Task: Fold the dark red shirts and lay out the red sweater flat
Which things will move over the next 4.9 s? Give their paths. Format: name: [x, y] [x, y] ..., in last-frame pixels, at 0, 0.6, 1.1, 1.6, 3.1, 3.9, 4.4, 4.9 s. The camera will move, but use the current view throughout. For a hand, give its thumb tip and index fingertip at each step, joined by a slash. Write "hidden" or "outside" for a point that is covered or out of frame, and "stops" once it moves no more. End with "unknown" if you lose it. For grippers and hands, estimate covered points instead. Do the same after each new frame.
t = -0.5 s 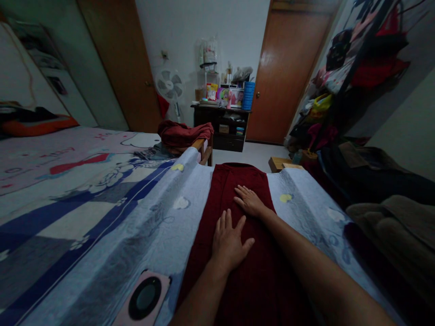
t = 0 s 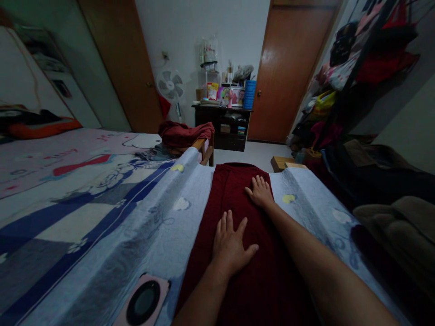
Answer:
left hand: [257, 247]/[246, 218] [254, 242]/[245, 218] [251, 241]/[244, 218] [249, 237]/[244, 218] [244, 310]/[249, 280] outside/[247, 285] outside/[247, 308] outside
right hand: [246, 188]/[253, 178] [252, 194]/[253, 186] [255, 230]/[258, 212] [263, 259]/[261, 232] outside/[256, 299] outside outside outside

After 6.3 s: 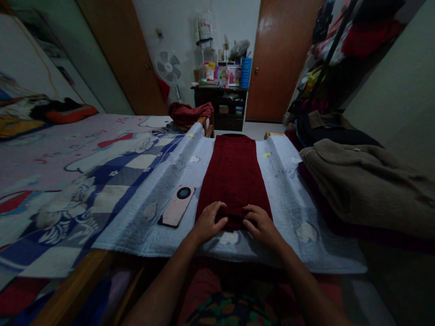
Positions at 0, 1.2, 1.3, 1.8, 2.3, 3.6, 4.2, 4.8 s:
left hand: [224, 219]/[228, 208] [220, 201]/[221, 192] [218, 200]/[223, 193] [226, 201]/[231, 196] [231, 205]/[231, 195] [223, 209]/[226, 210] [220, 200]/[225, 195] [223, 197]/[221, 188]
right hand: [245, 222]/[243, 222] [239, 218]/[233, 209] stops

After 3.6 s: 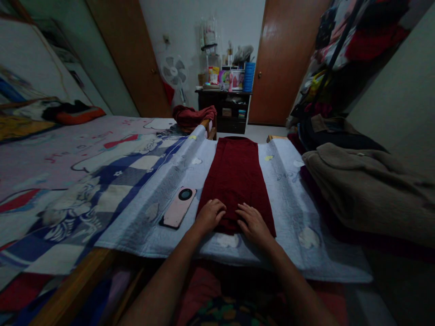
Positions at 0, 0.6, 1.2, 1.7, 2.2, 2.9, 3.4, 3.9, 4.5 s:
left hand: [224, 212]/[227, 212] [222, 202]/[226, 197] [224, 199]/[223, 190] [231, 191]/[227, 179] [231, 182]/[225, 174] [226, 199]/[226, 188] [227, 211]/[233, 205] [230, 214]/[238, 210] [229, 217]/[239, 213]
right hand: [240, 221]/[234, 211] [240, 221]/[235, 212] [240, 221]/[235, 212] [240, 222]/[235, 212] [241, 222]/[235, 212] [240, 221]/[235, 212] [239, 221]/[234, 211] [249, 210]/[242, 202] [251, 212]/[249, 200]

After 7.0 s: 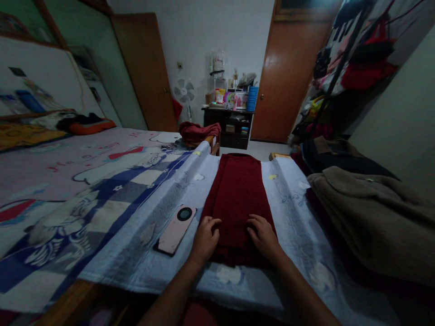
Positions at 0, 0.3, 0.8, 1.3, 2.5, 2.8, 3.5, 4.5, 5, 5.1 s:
dark red shirt: [239, 202] [238, 202] [239, 202] [238, 203] [237, 203] [237, 202] [237, 196] [236, 192] stops
left hand: [215, 230]/[222, 222] [212, 227]/[218, 219] [211, 227]/[217, 224] [215, 215]/[217, 208] [212, 216]/[218, 209] [233, 197]/[235, 191] [233, 188]/[231, 181] [216, 188]/[222, 182] [217, 185]/[222, 179] [218, 184]/[222, 179]
right hand: [250, 228]/[246, 223] [244, 216]/[240, 210] [238, 202]/[236, 195] [237, 204]/[236, 194] [238, 201]/[238, 193] [243, 200]/[238, 194] [237, 175]/[232, 174] [236, 173]/[235, 174] [237, 168]/[236, 170] [238, 167]/[237, 170]

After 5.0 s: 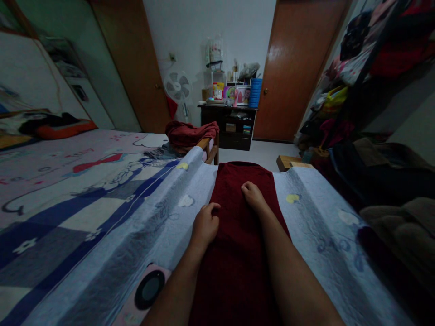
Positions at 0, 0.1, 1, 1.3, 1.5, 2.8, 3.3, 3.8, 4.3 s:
left hand: [213, 219]/[220, 207] [213, 218]/[220, 207] [214, 221]/[220, 208] [215, 220]/[220, 209] [215, 220]/[220, 209] [226, 225]/[229, 214] [218, 218]/[215, 204] [235, 221]/[235, 200] [234, 215]/[238, 211]
right hand: [242, 187]/[240, 190] [244, 186]/[242, 189] [246, 194]/[246, 195] [246, 198]/[248, 197] [247, 195]/[249, 193] [231, 200]/[230, 191] [240, 197]/[238, 189] [237, 188]/[239, 195] [248, 186]/[246, 184]

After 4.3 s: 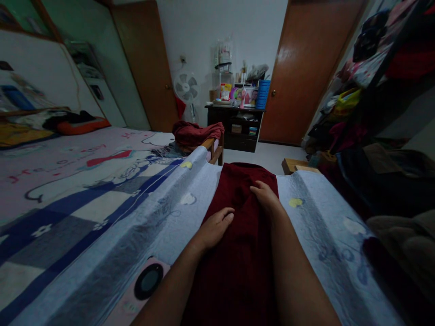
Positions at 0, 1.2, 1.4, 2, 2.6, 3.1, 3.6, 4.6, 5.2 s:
right hand: [250, 188]/[247, 186] [247, 185]/[241, 187] [242, 197]/[235, 193] [256, 193]/[252, 195] [251, 202]/[252, 201] [246, 199]/[246, 192] [252, 208]/[251, 199] [248, 197]/[243, 192] [241, 201]/[234, 195]

